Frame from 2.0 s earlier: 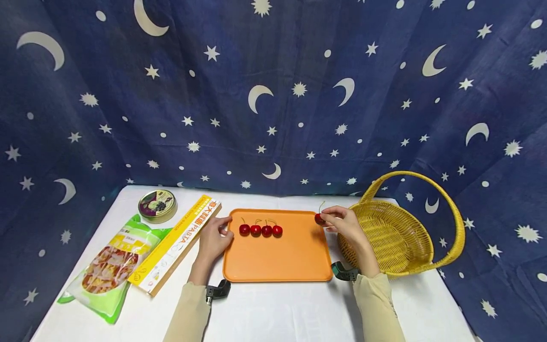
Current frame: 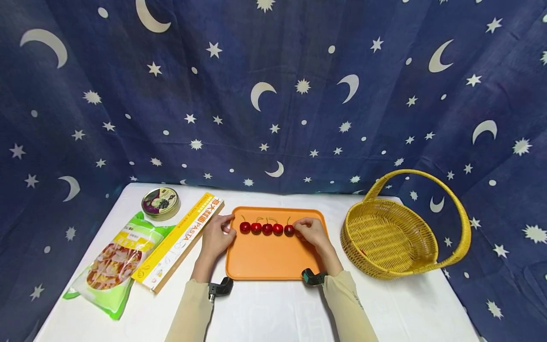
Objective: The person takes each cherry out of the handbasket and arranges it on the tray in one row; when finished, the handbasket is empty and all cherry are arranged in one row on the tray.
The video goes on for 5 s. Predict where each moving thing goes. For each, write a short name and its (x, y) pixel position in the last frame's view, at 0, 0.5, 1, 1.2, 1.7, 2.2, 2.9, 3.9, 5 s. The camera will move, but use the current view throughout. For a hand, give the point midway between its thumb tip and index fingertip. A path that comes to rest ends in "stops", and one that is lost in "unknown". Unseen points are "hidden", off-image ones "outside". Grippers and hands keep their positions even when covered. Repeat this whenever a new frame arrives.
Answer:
bright red cherry: hidden hidden hidden hidden hidden (358, 240) (354, 214) (302, 227) (298, 230)
right hand: (296, 227) (303, 225) (339, 212) (355, 213) (361, 249) (359, 243) (356, 216) (303, 229) (301, 229)

